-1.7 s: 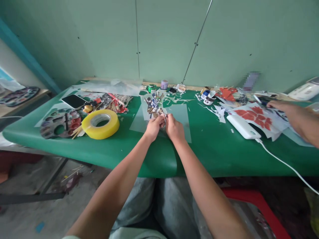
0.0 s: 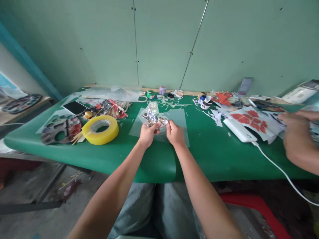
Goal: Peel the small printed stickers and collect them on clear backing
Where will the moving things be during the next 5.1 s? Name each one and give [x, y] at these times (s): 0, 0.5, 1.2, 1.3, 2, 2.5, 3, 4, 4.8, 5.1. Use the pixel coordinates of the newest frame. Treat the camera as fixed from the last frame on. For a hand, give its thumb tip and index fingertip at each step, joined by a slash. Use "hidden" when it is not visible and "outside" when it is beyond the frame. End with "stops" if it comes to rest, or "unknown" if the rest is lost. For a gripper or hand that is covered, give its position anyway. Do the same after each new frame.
clear sheet with printed figure: [153, 116] [152, 116] [154, 116] [155, 117] [155, 114] [158, 120] [157, 124] [154, 124] [156, 123] [162, 116]
left hand: [162, 122]/[159, 126] [161, 122]/[158, 126] [163, 123]/[160, 128] [164, 124]/[160, 128] [151, 110]/[141, 104] [162, 113]/[162, 110] [160, 117]/[160, 117] [159, 116]/[158, 118] [160, 114]/[159, 113] [156, 105]/[153, 101]
right hand: [167, 124]/[165, 125] [167, 124]/[165, 126] [168, 124]/[165, 124] [169, 125]/[166, 124] [168, 117]/[165, 116] [167, 112]/[166, 116] [166, 116]/[163, 117] [164, 118]/[163, 120] [165, 116]/[162, 117] [169, 111]/[167, 113]

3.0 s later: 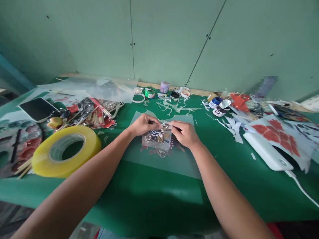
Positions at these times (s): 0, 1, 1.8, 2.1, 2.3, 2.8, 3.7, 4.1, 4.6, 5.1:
clear sheet with printed figure: [158, 137] [154, 139] [157, 137] [166, 128] [167, 123] [162, 110] [157, 101] stops
small red-handled scissors: [175, 128] [173, 131] [175, 130] [182, 125] [183, 123] [179, 121] [172, 117] stops
left hand: [163, 129]/[162, 128] [161, 129]/[160, 131] [164, 126]/[162, 123] [157, 111]/[152, 103] [163, 126]/[158, 112] [160, 107]/[164, 111] [170, 114]/[165, 119] stops
right hand: [171, 127]/[166, 127] [168, 130]/[166, 133] [170, 128]/[165, 129] [176, 121]/[173, 124] [180, 119]/[175, 121] [174, 122]/[170, 118] [174, 120]/[169, 123] [170, 122]/[167, 122] [170, 122]/[167, 122] [172, 120]/[170, 122]

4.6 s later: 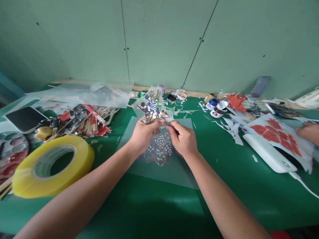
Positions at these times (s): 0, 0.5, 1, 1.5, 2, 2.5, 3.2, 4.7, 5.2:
clear sheet with printed figure: [152, 107] [153, 107] [152, 106] [152, 106] [153, 107] [154, 107] [156, 107] [143, 108] [150, 109]
small red-handled scissors: [169, 124] [170, 123] [170, 123] [171, 122] [172, 121] [173, 120] [180, 125] [165, 128] [167, 126]
left hand: [166, 121]/[159, 124] [166, 122]/[160, 124] [166, 121]/[161, 123] [167, 121]/[160, 122] [168, 121]/[162, 123] [169, 122]/[163, 122] [168, 123]/[161, 126] [158, 113]/[155, 122] [163, 116]/[159, 128]
right hand: [167, 127]/[165, 127] [169, 126]/[167, 128] [170, 125]/[168, 125] [171, 124]/[168, 124] [172, 123]/[169, 123] [173, 122]/[170, 122] [169, 125]/[174, 126] [165, 131]/[166, 135] [166, 128]/[168, 134]

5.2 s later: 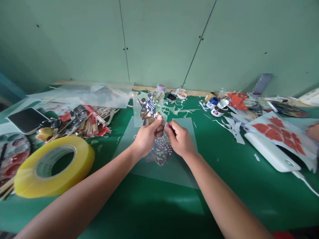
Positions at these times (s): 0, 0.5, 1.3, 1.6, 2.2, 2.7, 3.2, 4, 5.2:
clear sheet with printed figure: [149, 108] [152, 108] [155, 110] [158, 110] [155, 108] [149, 107] stops
small red-handled scissors: [166, 125] [167, 125] [174, 122] [175, 121] [169, 123] [166, 124] stops
left hand: [163, 115]/[159, 127] [165, 118]/[162, 127] [170, 120]/[161, 132] [169, 119]/[160, 130] [164, 117]/[159, 129] [157, 114]/[158, 124] [159, 114]/[160, 124] [162, 116]/[157, 133] [161, 117]/[157, 133]
right hand: [166, 128]/[168, 133] [166, 128]/[169, 135] [172, 123]/[175, 131] [172, 123]/[175, 130] [166, 126]/[168, 133] [167, 126]/[165, 134] [166, 125]/[165, 138] [166, 130]/[160, 127] [166, 130]/[160, 123]

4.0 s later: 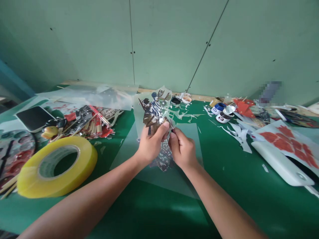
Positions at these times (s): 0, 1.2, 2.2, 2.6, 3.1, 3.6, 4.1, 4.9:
clear sheet with printed figure: [154, 112] [155, 110] [157, 110] [157, 110] [158, 110] [160, 111] [163, 114] [164, 113]
small red-handled scissors: [172, 130] [172, 129] [173, 127] [172, 128] [173, 128] [173, 129] [176, 130] [179, 127]
left hand: [168, 121]/[163, 137] [167, 121]/[163, 137] [170, 123]/[161, 136] [169, 121]/[158, 134] [170, 122]/[160, 133] [172, 124]/[161, 134] [177, 127]/[166, 135] [168, 118]/[166, 123]
right hand: [172, 134]/[165, 131] [172, 135]/[166, 127] [173, 133]/[166, 129] [171, 133]/[168, 141] [171, 133]/[168, 140] [171, 132]/[168, 139] [175, 133]/[170, 138] [177, 131]/[176, 138]

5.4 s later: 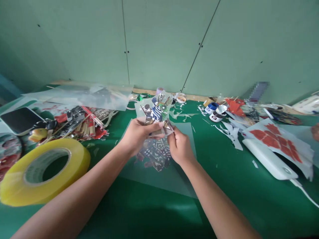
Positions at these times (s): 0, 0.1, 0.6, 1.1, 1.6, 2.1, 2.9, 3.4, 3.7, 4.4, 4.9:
clear sheet with printed figure: [156, 116] [156, 116] [155, 117] [157, 119] [157, 119] [158, 120] [158, 120] [158, 120] [157, 119] [158, 120] [159, 121]
left hand: [166, 124]/[161, 125] [167, 126]/[162, 126] [166, 125]/[160, 126] [167, 128]/[163, 128] [167, 129]/[160, 128] [166, 131]/[157, 130] [167, 132]/[161, 127] [166, 130]/[159, 126] [165, 128]/[158, 126] [167, 132]/[158, 130] [165, 133]/[157, 134]
right hand: [169, 132]/[164, 131] [169, 132]/[164, 133] [168, 132]/[164, 138] [169, 131]/[169, 140] [169, 131]/[168, 140] [168, 133]/[170, 144] [169, 132]/[168, 140] [167, 132]/[167, 142] [168, 132]/[170, 145] [169, 132]/[172, 144] [168, 136]/[170, 147]

